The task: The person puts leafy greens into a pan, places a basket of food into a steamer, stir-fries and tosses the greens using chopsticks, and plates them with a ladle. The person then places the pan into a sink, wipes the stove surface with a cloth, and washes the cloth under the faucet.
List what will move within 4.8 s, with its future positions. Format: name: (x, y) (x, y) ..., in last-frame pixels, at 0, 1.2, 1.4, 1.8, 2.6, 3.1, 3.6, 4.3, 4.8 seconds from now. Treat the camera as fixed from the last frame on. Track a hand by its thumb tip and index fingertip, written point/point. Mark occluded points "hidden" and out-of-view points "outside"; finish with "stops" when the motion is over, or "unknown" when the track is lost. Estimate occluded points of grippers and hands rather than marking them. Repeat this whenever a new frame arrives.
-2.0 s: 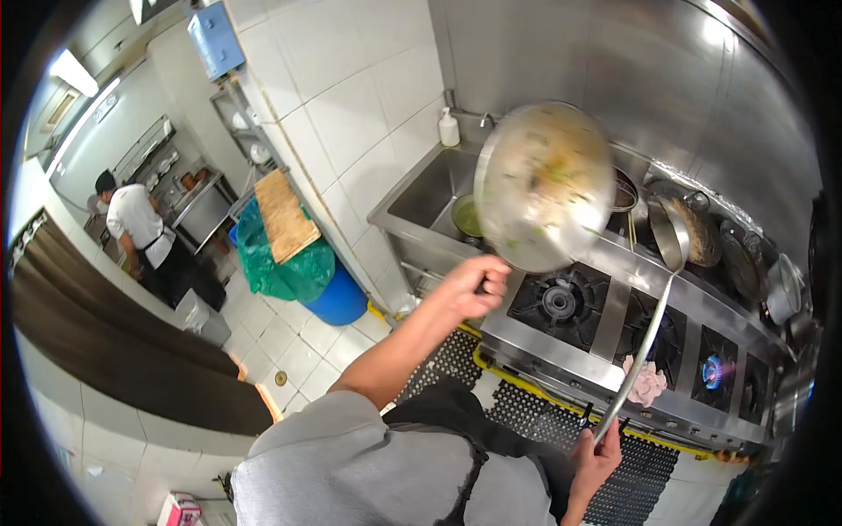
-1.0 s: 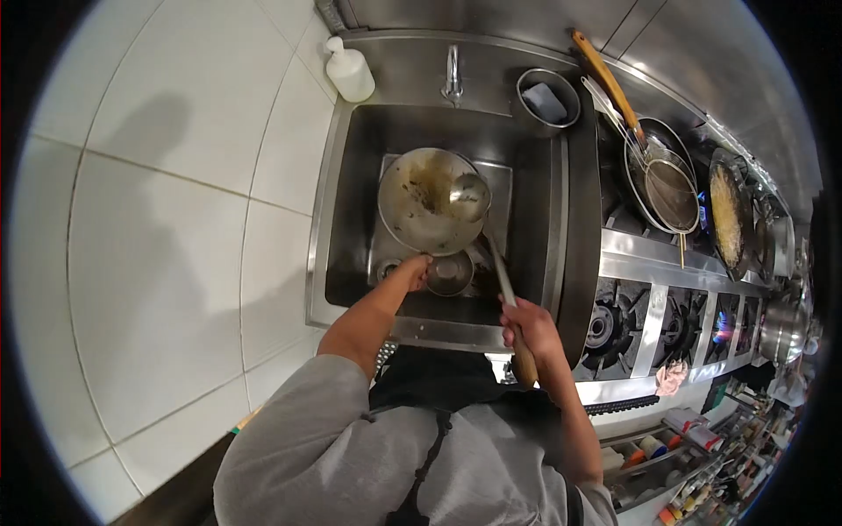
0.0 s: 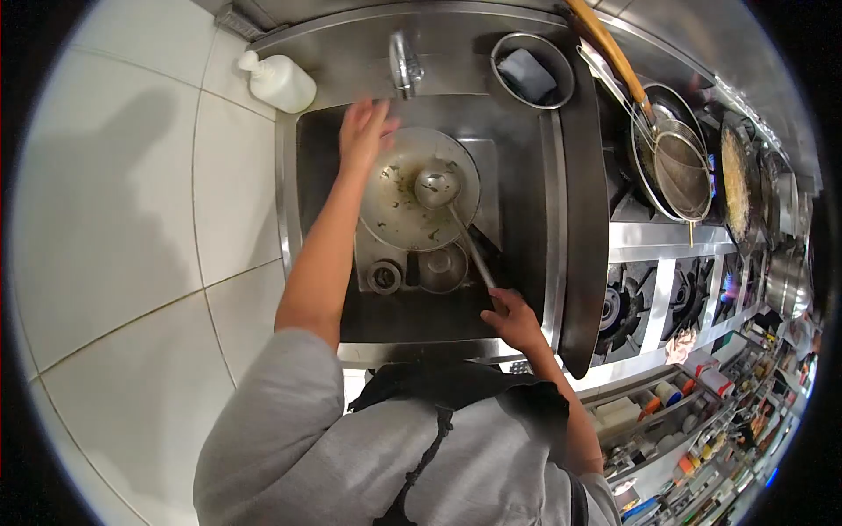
long metal ladle with wooden grip: (467, 239) (477, 263) (482, 260) (482, 260) (482, 260) hidden hidden hidden hidden
pink cleaning cloth: (680, 346) (680, 346) (680, 346) (680, 346) (680, 346) (680, 346) (683, 344) (701, 357) (746, 324)
left hand: (378, 112)/(378, 115) (394, 150)/(394, 140) (405, 114)/(405, 104) (441, 307)/(438, 274) (616, 458)/(611, 445) (627, 442)/(633, 427) (683, 368)/(694, 356) (709, 372)/(715, 359) (734, 369)/(736, 355)
right hand: (486, 315)/(495, 288) (481, 348)/(488, 320) (480, 341)/(482, 314) (374, 154)/(372, 149) (536, 427)/(533, 427) (504, 451)/(503, 448) (652, 388)/(649, 387) (686, 327)/(684, 324) (758, 329)/(756, 322)

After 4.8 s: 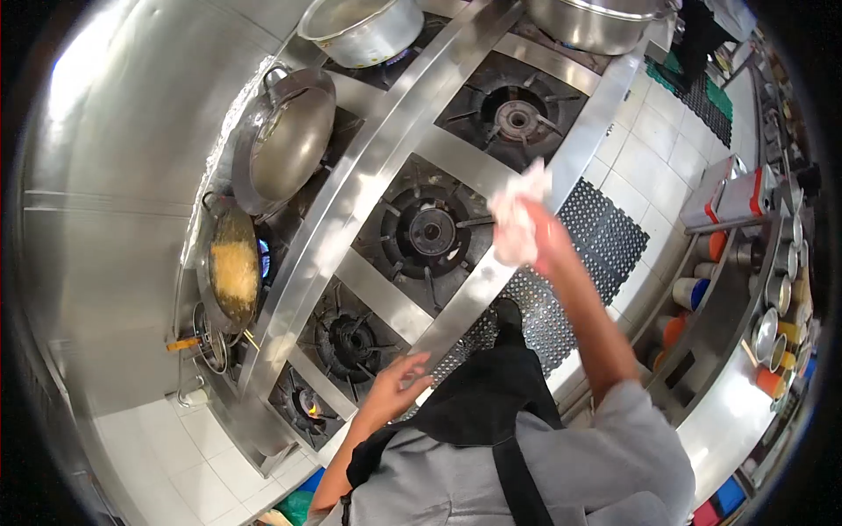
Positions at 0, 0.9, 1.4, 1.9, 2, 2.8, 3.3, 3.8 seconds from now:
pink cleaning cloth: (517, 214) (386, 367) (407, 152) (292, 283) (314, 223) (502, 189) (399, 151) (353, 228)
left hand: (433, 385)/(429, 354) (398, 454)/(398, 449) (417, 490)/(422, 490) (398, 477)/(403, 475) (406, 475)/(411, 474) (409, 464)/(410, 462) (408, 493)/(410, 489) (365, 477)/(370, 476)
right hand: (519, 199)/(498, 202) (385, 354)/(382, 349) (380, 178)/(384, 168) (289, 264)/(284, 261) (314, 214)/(308, 209) (501, 211)/(492, 197) (359, 157)/(354, 144) (339, 225)/(344, 217)

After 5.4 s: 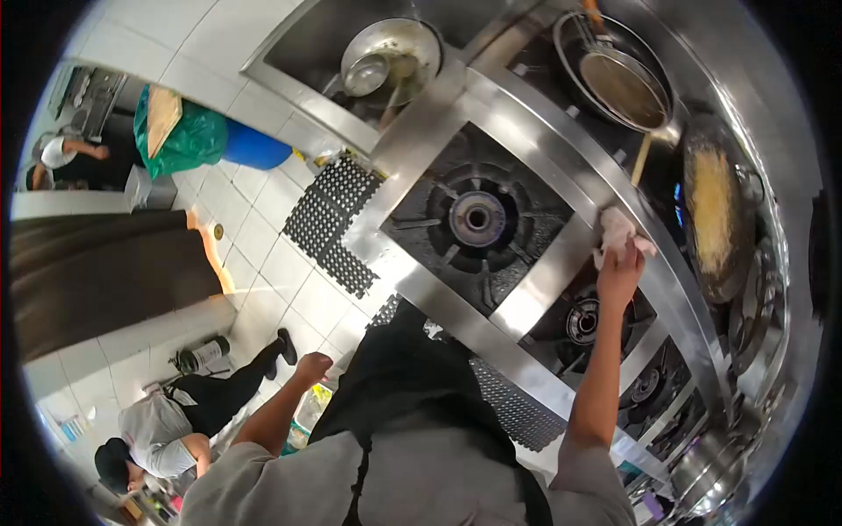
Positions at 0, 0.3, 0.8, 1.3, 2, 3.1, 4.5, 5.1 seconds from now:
pink cleaning cloth: (620, 237) (481, 116) (418, 290) (626, 362) (488, 109) (546, 165) (472, 329) (427, 287)
left hand: (328, 367)/(327, 361) (325, 356)/(329, 358) (332, 367)/(334, 367) (347, 344)/(350, 345) (297, 325)/(300, 326) (291, 306)/(294, 299) (302, 265)/(308, 260) (358, 85)/(359, 92)
right hand: (614, 252)/(628, 238) (481, 130)/(483, 120) (420, 316)/(405, 298) (651, 369)/(651, 352) (498, 99)/(507, 100) (540, 185)/(542, 174) (460, 337)/(466, 336) (476, 271)/(475, 255)

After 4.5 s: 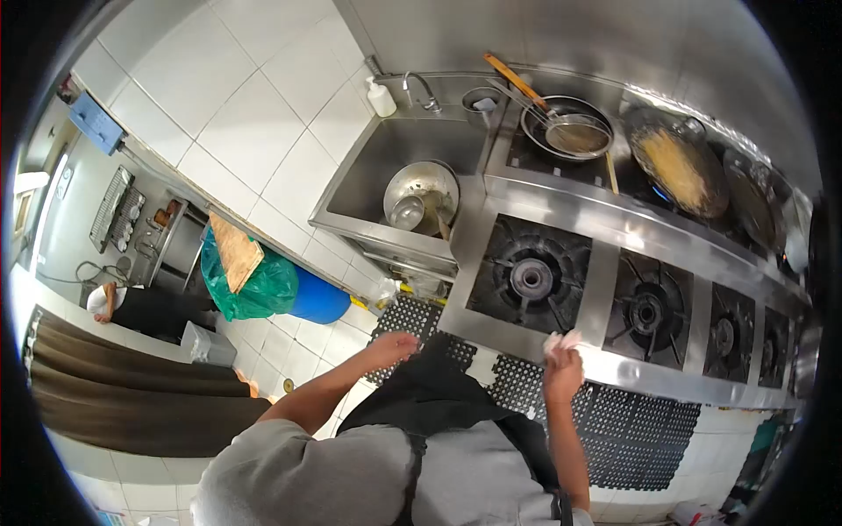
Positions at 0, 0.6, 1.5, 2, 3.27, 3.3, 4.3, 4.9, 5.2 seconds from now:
pink cleaning cloth: (560, 346) (518, 298) (451, 59) (486, 110) (484, 109) (483, 109) (401, 107) (405, 109) (393, 105)
left hand: (413, 345)/(415, 343) (411, 215)/(412, 222) (421, 110)/(419, 105) (417, 101)/(421, 101) (420, 102)/(421, 102) (420, 103)/(421, 102) (393, 104)/(393, 102) (380, 94)/(384, 88) (363, 98)/(367, 92)
right hand: (554, 357)/(559, 354) (543, 272)/(539, 273) (450, 53)/(458, 53) (480, 117)/(488, 112) (483, 109)/(488, 105) (482, 106)/(488, 103) (414, 96)/(414, 100) (447, 111)/(448, 109) (448, 104)/(450, 107)

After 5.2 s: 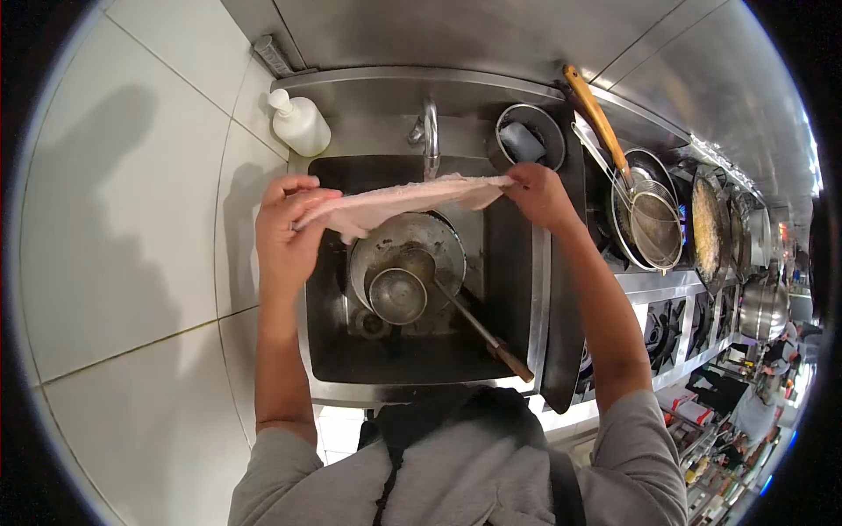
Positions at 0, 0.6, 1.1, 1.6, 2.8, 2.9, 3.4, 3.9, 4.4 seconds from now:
pink cleaning cloth: (401, 203) (431, 214) (423, 225) (460, 204) (424, 213) (438, 212) (420, 224) (428, 203) (457, 205)
left hand: (324, 206)/(331, 188) (406, 191)/(423, 188) (421, 209)/(413, 187) (388, 232)/(397, 225) (410, 252)/(408, 243) (399, 254)/(401, 247) (415, 203)/(429, 209) (420, 175)/(435, 183) (398, 236)/(406, 234)
right hand: (509, 179)/(506, 178) (389, 210)/(402, 207) (421, 193)/(427, 194) (490, 161)/(487, 161) (437, 190)/(434, 193) (467, 173)/(460, 176) (408, 215)/(420, 220) (429, 200)/(441, 205) (491, 161)/(484, 169)

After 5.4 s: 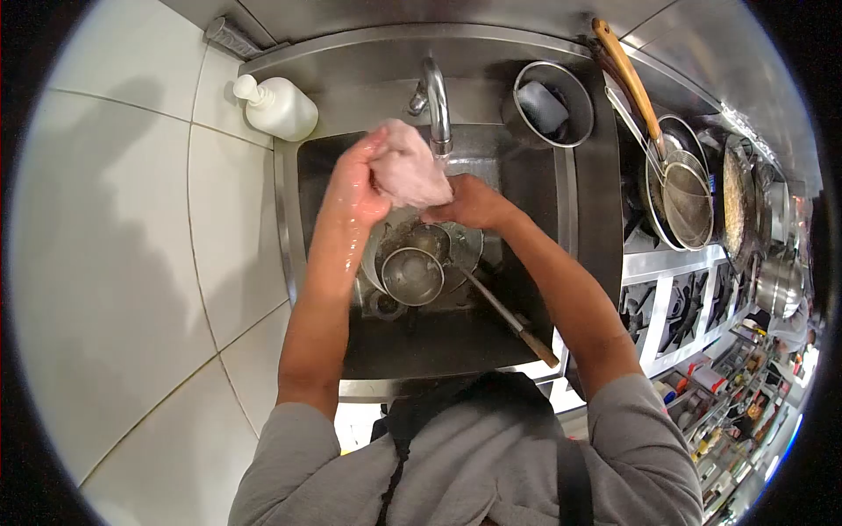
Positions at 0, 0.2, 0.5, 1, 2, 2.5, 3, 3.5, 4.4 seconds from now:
pink cleaning cloth: (409, 168) (385, 176) (425, 204) (430, 199) (447, 187) (452, 209) (379, 177) (418, 207) (429, 207)
left hand: (380, 130)/(393, 131) (337, 154)/(349, 146) (401, 179)/(425, 179) (414, 196)/(430, 191) (388, 160)/(414, 157) (439, 150)/(456, 161) (307, 153)/(327, 143) (405, 181)/(426, 180) (383, 202)/(395, 203)
right hand: (430, 209)/(436, 193) (456, 194)/(461, 179) (390, 235)/(400, 218) (403, 204)/(415, 203) (404, 217)/(409, 203) (446, 144)/(448, 156) (457, 188)/(461, 171) (386, 238)/(408, 230) (468, 198)/(471, 197)

